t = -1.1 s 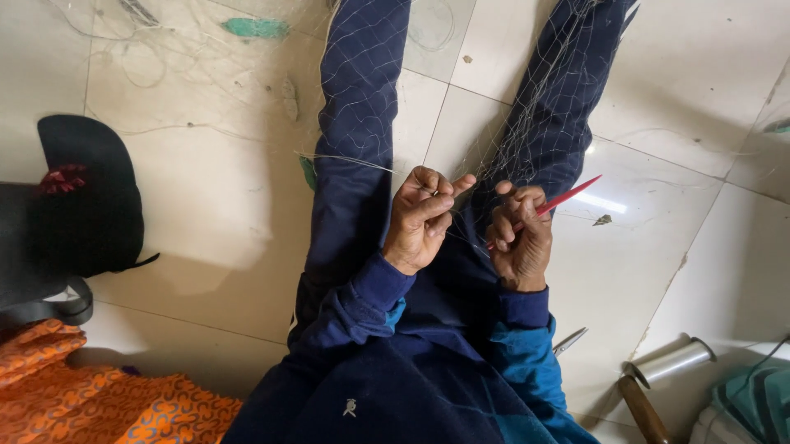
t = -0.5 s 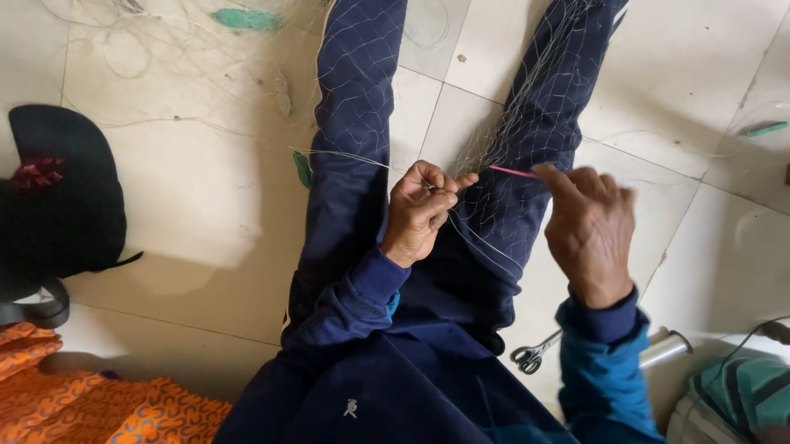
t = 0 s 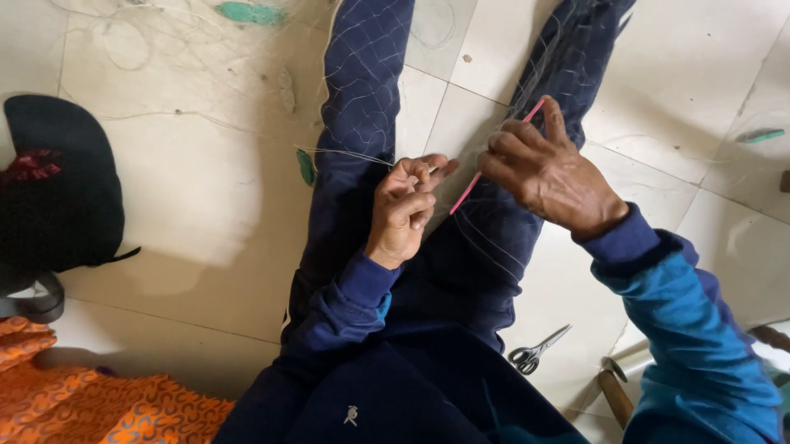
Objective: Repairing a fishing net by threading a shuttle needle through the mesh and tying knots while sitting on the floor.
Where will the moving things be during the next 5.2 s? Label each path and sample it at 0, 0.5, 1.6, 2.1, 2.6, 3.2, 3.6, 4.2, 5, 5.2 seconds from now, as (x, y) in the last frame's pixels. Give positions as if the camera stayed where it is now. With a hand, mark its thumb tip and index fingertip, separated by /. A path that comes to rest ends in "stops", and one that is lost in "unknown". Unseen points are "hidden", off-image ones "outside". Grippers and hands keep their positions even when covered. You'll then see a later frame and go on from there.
pink netting shuttle needle: (496, 157) (478, 277) (464, 301) (480, 263) (480, 271) (441, 359) (414, 378) (369, 405) (246, 368) (418, 37)
clear nylon fishing net: (451, 146) (446, 150) (448, 144) (451, 148) (464, 153) (452, 133) (445, 125) (446, 124) (456, 130) (453, 131)
left hand: (437, 206)/(427, 189) (440, 196)/(424, 185) (424, 181)/(412, 169) (425, 177)/(409, 171) (443, 197)/(432, 174) (412, 168)/(401, 145) (413, 160)/(398, 134) (427, 163)/(407, 138) (430, 170)/(413, 153) (423, 175)/(414, 146)
right hand: (505, 167)/(481, 157) (483, 272)/(462, 268) (471, 308)/(453, 304) (481, 269)/(467, 265) (490, 270)/(470, 264) (454, 352)/(423, 351) (421, 376)/(401, 370) (377, 402)/(358, 396) (246, 372)/(219, 380) (415, 118)/(409, 93)

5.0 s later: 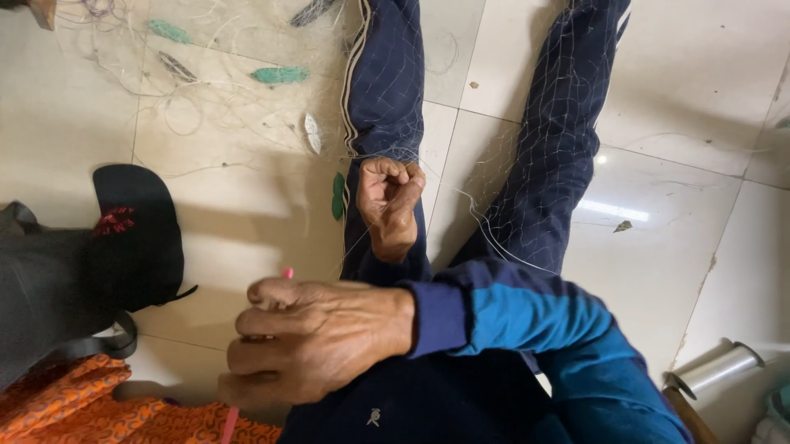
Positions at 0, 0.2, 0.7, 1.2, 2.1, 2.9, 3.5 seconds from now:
pink netting shuttle needle: (255, 358) (374, 79) (486, 196) (447, 184) (373, 411) (232, 381) (493, 127)
left hand: (418, 186)/(398, 173) (410, 191)/(401, 167) (436, 195)/(408, 179) (441, 197)/(418, 182) (425, 201)/(403, 185) (410, 203)/(409, 202) (399, 190)/(405, 201)
right hand: (258, 362)/(232, 365) (385, 142)/(374, 123) (490, 196)/(485, 194) (455, 188)/(457, 165) (378, 410)/(367, 411) (288, 350)/(257, 350) (499, 131)/(473, 135)

